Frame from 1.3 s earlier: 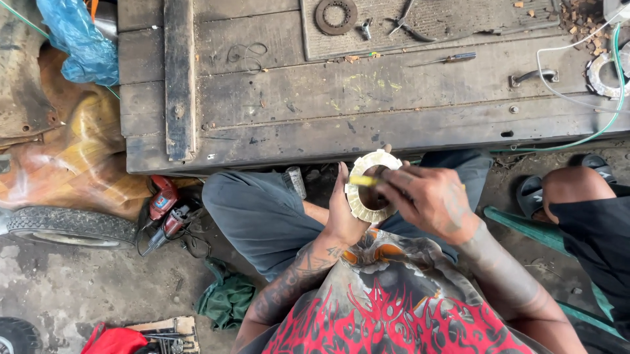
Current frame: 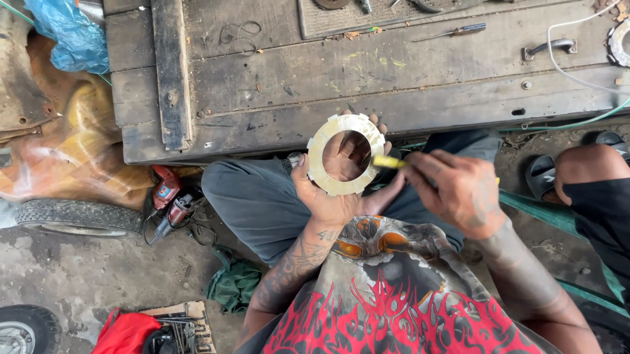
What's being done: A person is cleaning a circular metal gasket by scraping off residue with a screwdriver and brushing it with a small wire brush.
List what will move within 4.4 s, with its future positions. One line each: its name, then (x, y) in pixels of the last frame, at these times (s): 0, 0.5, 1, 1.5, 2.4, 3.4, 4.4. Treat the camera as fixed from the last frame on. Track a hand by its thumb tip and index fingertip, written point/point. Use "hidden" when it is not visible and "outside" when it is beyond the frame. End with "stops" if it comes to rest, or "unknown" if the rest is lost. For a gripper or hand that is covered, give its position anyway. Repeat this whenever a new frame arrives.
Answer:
toothed metal ring gasket: (345, 154) (362, 157) (377, 164) (375, 169) (376, 169) (428, 144) (369, 99)
small yellow-handled wire brush: (396, 164) (381, 158) (374, 154) (361, 167) (368, 152) (491, 124) (429, 71)
left hand: (304, 159)/(351, 116) (323, 162)/(368, 114) (353, 153)/(387, 126) (349, 149)/(384, 132) (341, 144)/(385, 134) (399, 156)/(391, 141) (352, 93)/(354, 77)
right hand: (403, 176)/(404, 170) (397, 153)/(396, 152) (393, 152)/(396, 152) (381, 162)/(388, 162) (381, 162)/(387, 162) (475, 125)/(464, 135) (431, 80)/(432, 78)

